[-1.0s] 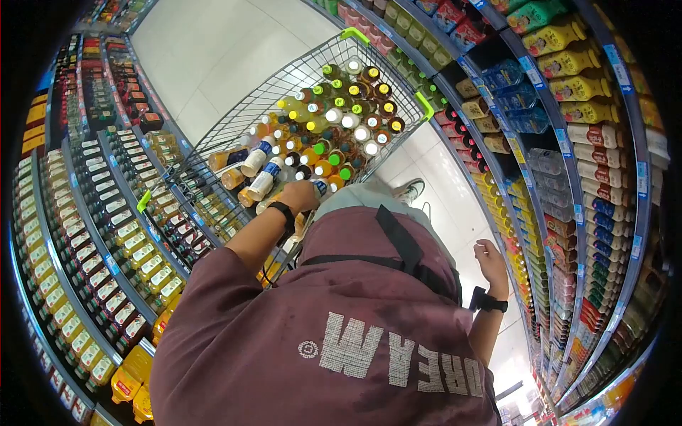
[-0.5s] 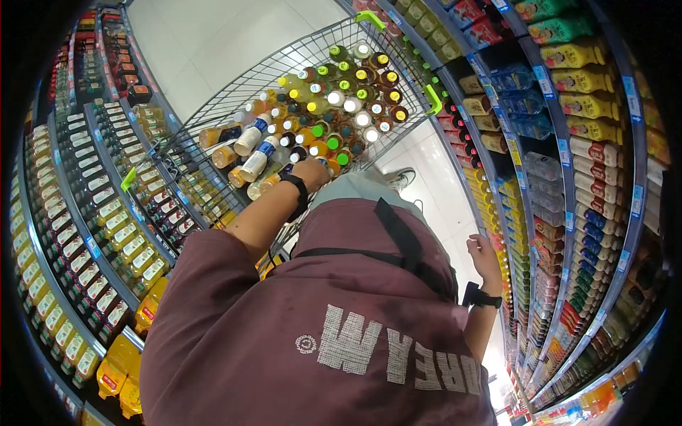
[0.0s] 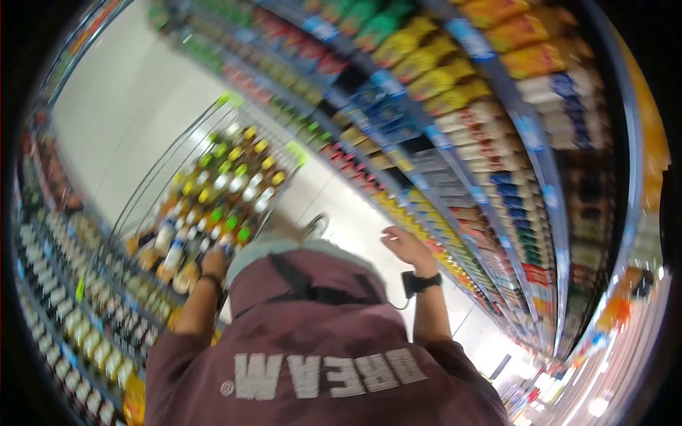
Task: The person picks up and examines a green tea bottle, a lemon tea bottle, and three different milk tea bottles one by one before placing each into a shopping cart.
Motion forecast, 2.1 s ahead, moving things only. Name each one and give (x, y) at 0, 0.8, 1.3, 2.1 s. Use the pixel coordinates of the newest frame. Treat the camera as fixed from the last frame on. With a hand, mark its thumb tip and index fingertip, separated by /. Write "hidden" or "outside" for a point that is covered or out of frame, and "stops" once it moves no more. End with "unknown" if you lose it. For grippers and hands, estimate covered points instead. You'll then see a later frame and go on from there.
white milk tea bottle with blue label: (554, 88) (557, 77) (508, 104) (372, 142)
left hand: (235, 254)/(221, 247) (277, 224)/(272, 212) (391, 178)/(380, 126) (328, 83)/(375, 65)
right hand: (385, 239)/(387, 232) (545, 83)/(565, 98) (521, 149)/(525, 114) (413, 198)/(373, 209)

